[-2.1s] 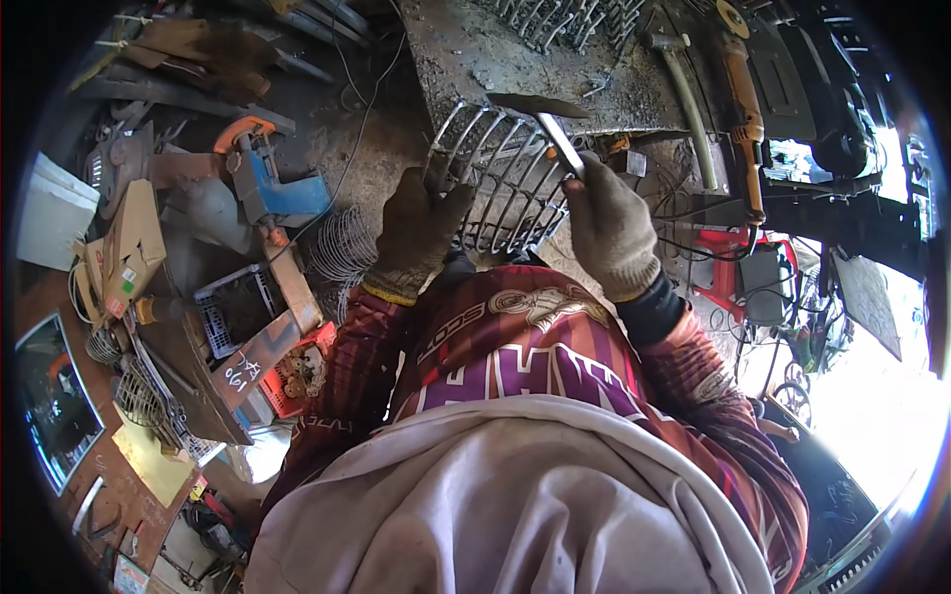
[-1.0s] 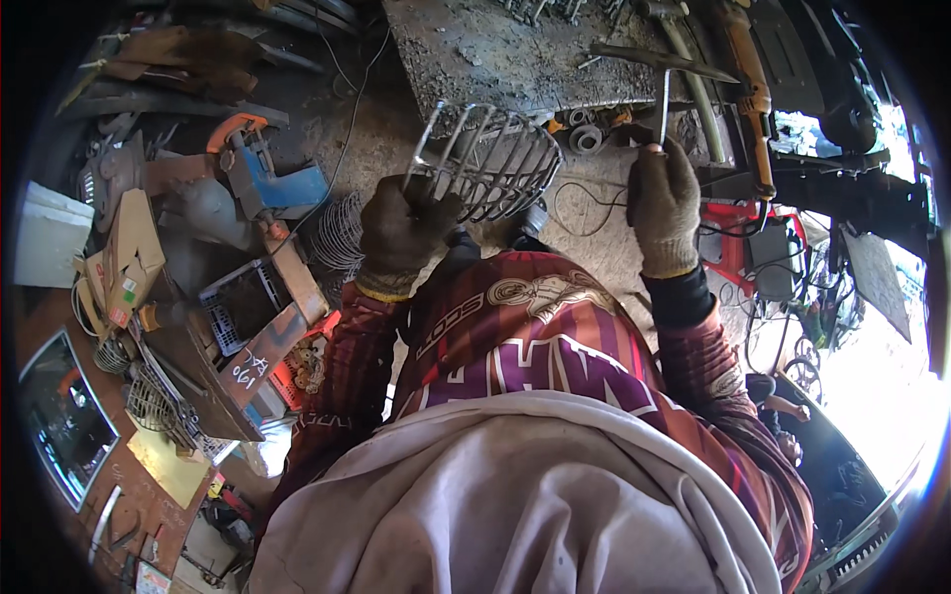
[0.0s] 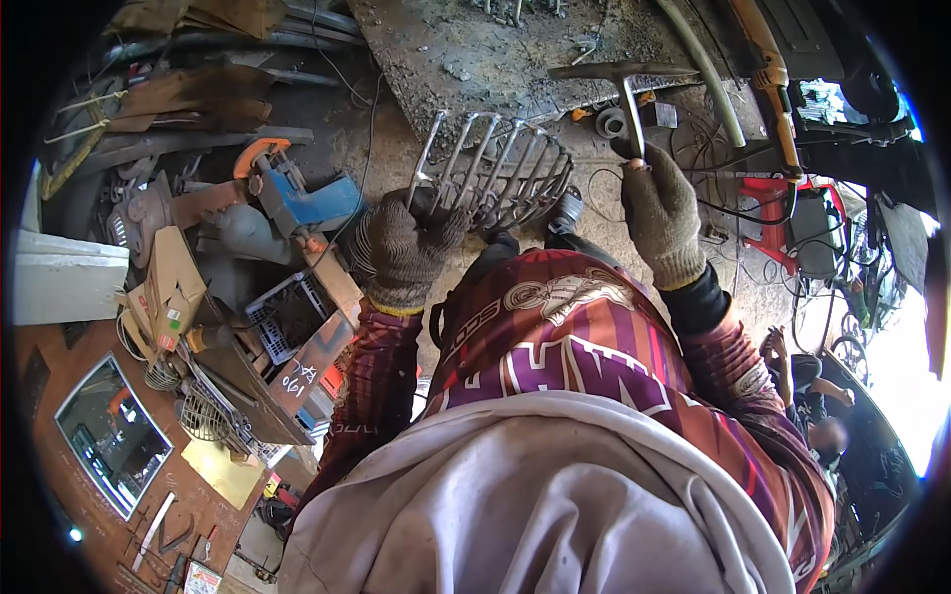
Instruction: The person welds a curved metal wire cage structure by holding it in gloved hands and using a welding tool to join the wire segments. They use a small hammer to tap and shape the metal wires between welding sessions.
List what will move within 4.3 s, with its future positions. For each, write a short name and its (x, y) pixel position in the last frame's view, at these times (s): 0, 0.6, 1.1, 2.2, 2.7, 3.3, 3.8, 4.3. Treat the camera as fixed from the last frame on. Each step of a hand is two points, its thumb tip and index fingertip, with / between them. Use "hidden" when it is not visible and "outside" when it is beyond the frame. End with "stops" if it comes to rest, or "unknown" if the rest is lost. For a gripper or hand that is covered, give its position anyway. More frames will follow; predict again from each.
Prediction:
curved metal wire cage: (493, 172) (456, 142) (451, 151) (501, 174) (511, 175) stops
small metal chipping hammer: (629, 98) (663, 84) (669, 91) (604, 114) (583, 127) (549, 139) (559, 139) (571, 143)
left hand: (431, 205)/(426, 216) (404, 165)/(372, 154) (378, 158)/(365, 147) (476, 204)/(438, 185) (483, 207)/(449, 191) stops
right hand: (630, 165)/(616, 150) (657, 147)/(639, 133) (661, 151)/(643, 143) (630, 178)/(628, 146) (595, 190)/(591, 173) (583, 195)/(584, 172) (589, 196)/(590, 170) (582, 200)/(586, 171)

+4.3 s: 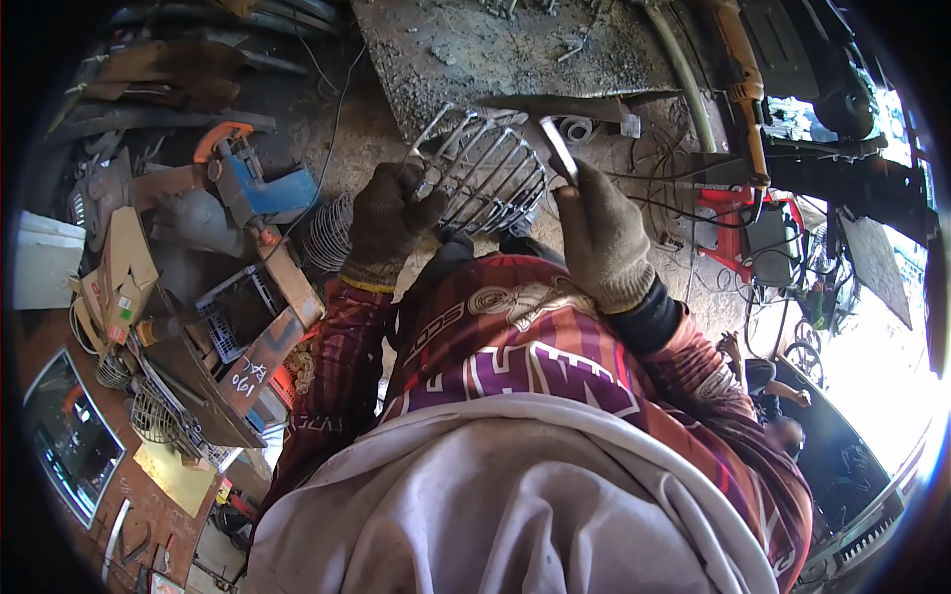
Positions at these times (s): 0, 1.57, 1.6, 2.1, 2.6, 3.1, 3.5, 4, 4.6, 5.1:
curved metal wire cage: (478, 169) (471, 171) (466, 168) (433, 133) (405, 153) (453, 139) (474, 148) (504, 141) stops
small metal chipping hammer: (553, 135) (653, 16) stops
welding electrode holder with cable: (850, 148) (850, 148) (850, 148) (850, 148) (850, 148) (848, 160) (852, 216) (667, 117) (580, 98) (570, 99)
left hand: (448, 200)/(411, 181) (426, 205)/(385, 177) (422, 202)/(382, 175) (406, 166)/(338, 117) (375, 172)/(321, 144) (419, 166)/(387, 167) (387, 167)/(397, 166) (473, 173)/(444, 164) stops
right hand: (557, 193)/(563, 165) (712, 62)/(719, 49) (726, 77)/(737, 64) (820, 199)/(817, 200) (818, 136)/(815, 128) (845, 174)/(845, 170) (815, 230)/(810, 215) (636, 206)/(643, 180) (583, 187)/(615, 139) (580, 185)/(609, 135)

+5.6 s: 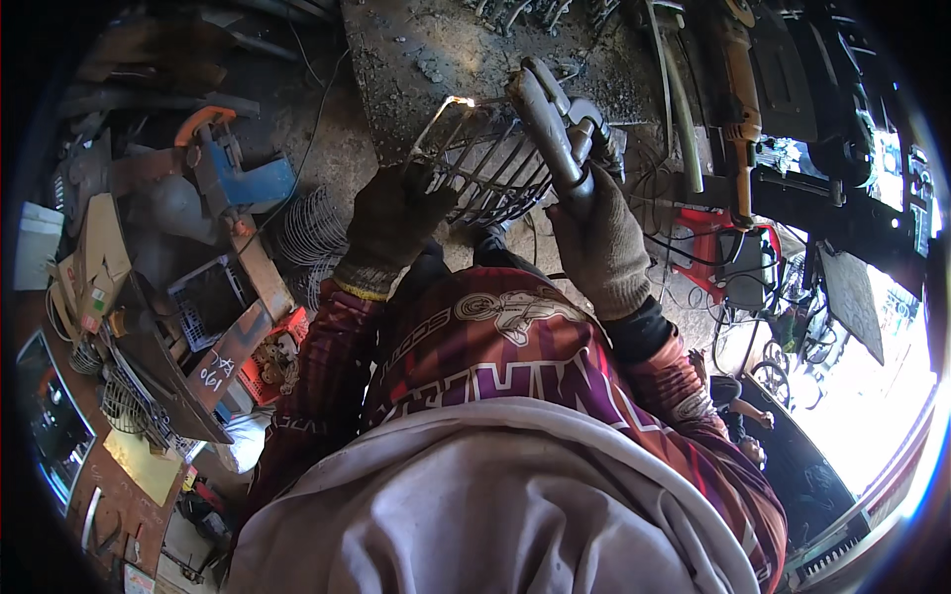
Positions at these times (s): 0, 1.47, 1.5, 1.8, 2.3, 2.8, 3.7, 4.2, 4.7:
welding electrode holder with cable: (553, 131) (553, 145) (550, 145) (560, 128) (548, 123) (568, 116) (545, 121) (541, 121) (676, 122)
left hand: (436, 200)/(421, 182) (438, 208)/(420, 184) (440, 203)/(422, 181) (454, 193)/(432, 177) (439, 201)/(424, 181) (448, 197)/(429, 177) (422, 186)/(415, 203) (436, 195)/(423, 183) (446, 199)/(424, 181)
right hand: (559, 212)/(589, 163) (558, 227)/(589, 174) (559, 225)/(590, 172) (563, 213)/(595, 162) (552, 217)/(583, 161) (557, 205)/(588, 157) (546, 211)/(579, 158) (550, 213)/(558, 171) (629, 185)/(658, 150)

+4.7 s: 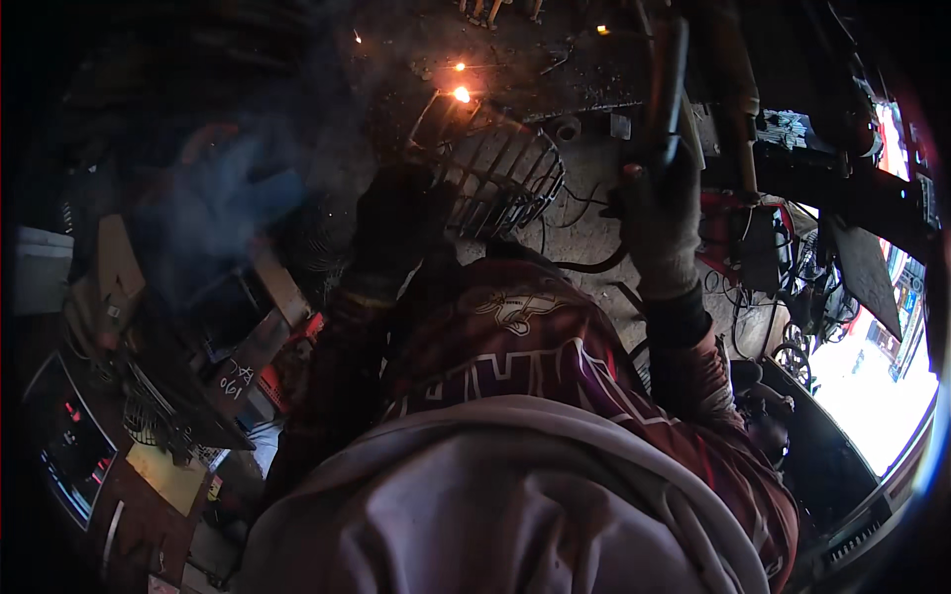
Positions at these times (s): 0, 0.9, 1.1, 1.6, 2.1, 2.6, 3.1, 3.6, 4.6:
curved metal wire cage: (487, 166) (436, 174) (427, 169) (408, 189) (451, 184) (487, 174) (492, 175) (493, 173) (487, 179)
small metal chipping hammer: (648, 30) (648, 30) (648, 30) (648, 30) (648, 30) (648, 30) (640, 6) (676, 57) (519, 111)
welding electrode holder with cable: (664, 97) (911, 259) (920, 263) (883, 183) (855, 177) stops
left hand: (450, 193)/(427, 178) (395, 196)/(374, 168) (386, 191)/(362, 162) (364, 195)/(342, 164) (404, 194)/(378, 163) (440, 188)/(421, 187) (449, 174)/(429, 148) (454, 176)/(433, 159) (466, 179)/(439, 157)
right hand: (630, 166)/(656, 130) (845, 244)/(846, 236) (860, 228)/(858, 218) (835, 172)/(835, 167) (820, 181)/(824, 178) (625, 63)/(645, 53) (649, 44)/(653, 40) (648, 129)/(653, 116) (550, 179)/(558, 144)

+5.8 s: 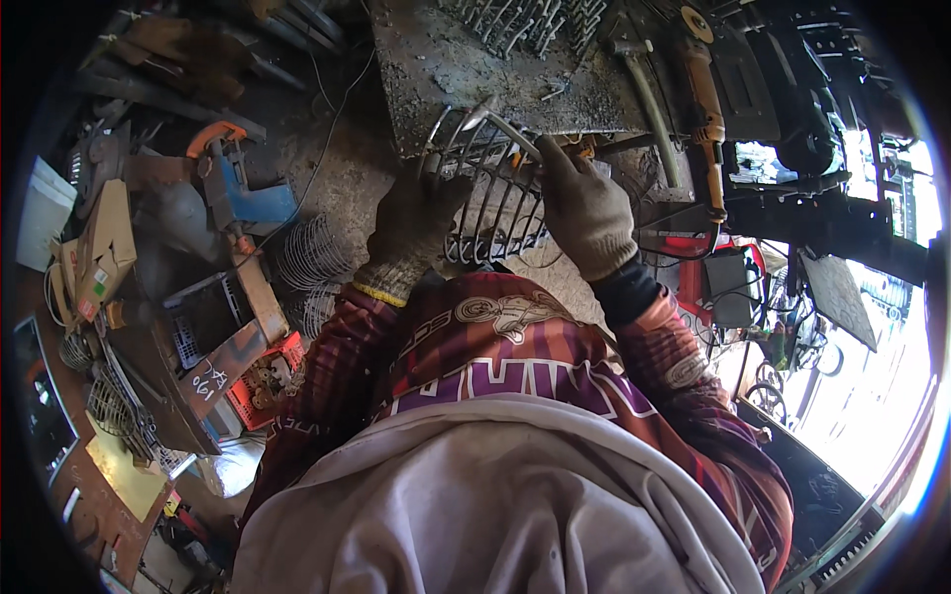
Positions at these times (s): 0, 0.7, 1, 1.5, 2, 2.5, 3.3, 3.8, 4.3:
curved metal wire cage: (490, 187) (488, 188) (487, 186) (489, 182) (468, 183) (466, 182) (440, 172) (437, 181) (447, 189)
small metal chipping hammer: (501, 126) (498, 133) (503, 135) (643, 105) (669, 133) (659, 138) (652, 139) (584, 153) (539, 132)
left hand: (470, 181)/(448, 165) (470, 181)/(446, 169) (466, 182)/(445, 172) (458, 198)/(432, 187) (417, 223)/(386, 215) (406, 219)/(377, 218) (343, 200)/(333, 197) (395, 174)/(382, 164) (403, 177)/(384, 180)
right hand: (546, 178)/(548, 141) (547, 184)/(541, 141) (548, 190)/(541, 145) (623, 161)/(620, 145) (643, 177)/(633, 168) (633, 178)/(624, 169) (625, 178)/(617, 174) (575, 200)/(579, 177) (551, 188)/(556, 163)

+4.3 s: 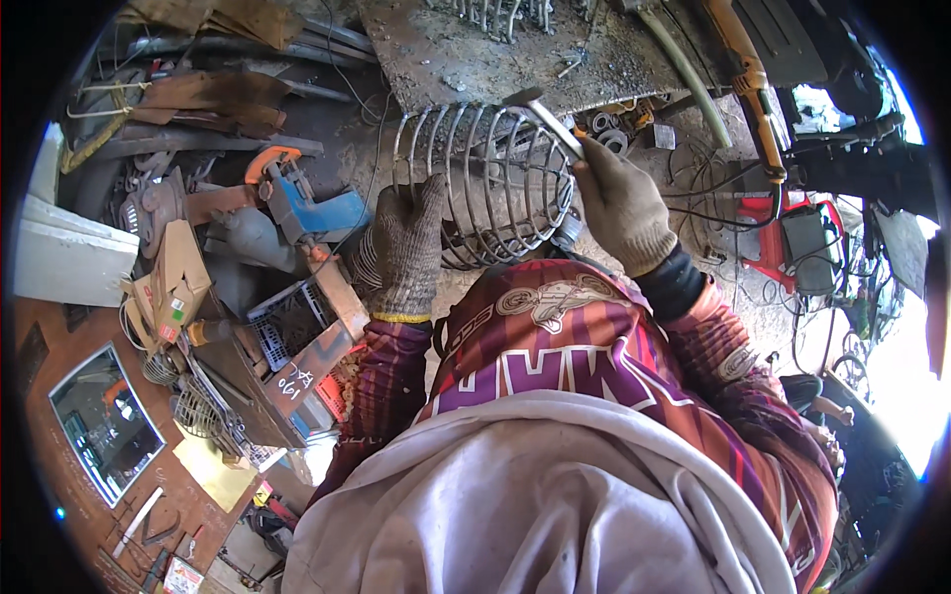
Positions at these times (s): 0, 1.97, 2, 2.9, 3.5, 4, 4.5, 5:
curved metal wire cage: (484, 184) (461, 183) (462, 184) (464, 187) (458, 187) (427, 171) (422, 164) (417, 160)
small metal chipping hammer: (544, 116) (574, 143) (570, 145) (575, 161) (613, 134) (655, 126) (635, 125) (633, 114)
left hand: (436, 181)/(422, 185) (410, 184)/(390, 184) (411, 184)/(392, 185) (410, 185)/(398, 183) (402, 193)/(384, 190) (344, 207)/(333, 180) (331, 195)/(337, 176) (307, 189)/(336, 158)
right hand: (582, 168)/(583, 141) (594, 186)/(591, 156) (591, 185)/(588, 154) (597, 202)/(598, 170) (619, 184)/(621, 158) (643, 175)/(637, 164) (630, 175)/(625, 162) (628, 165)/(621, 158)

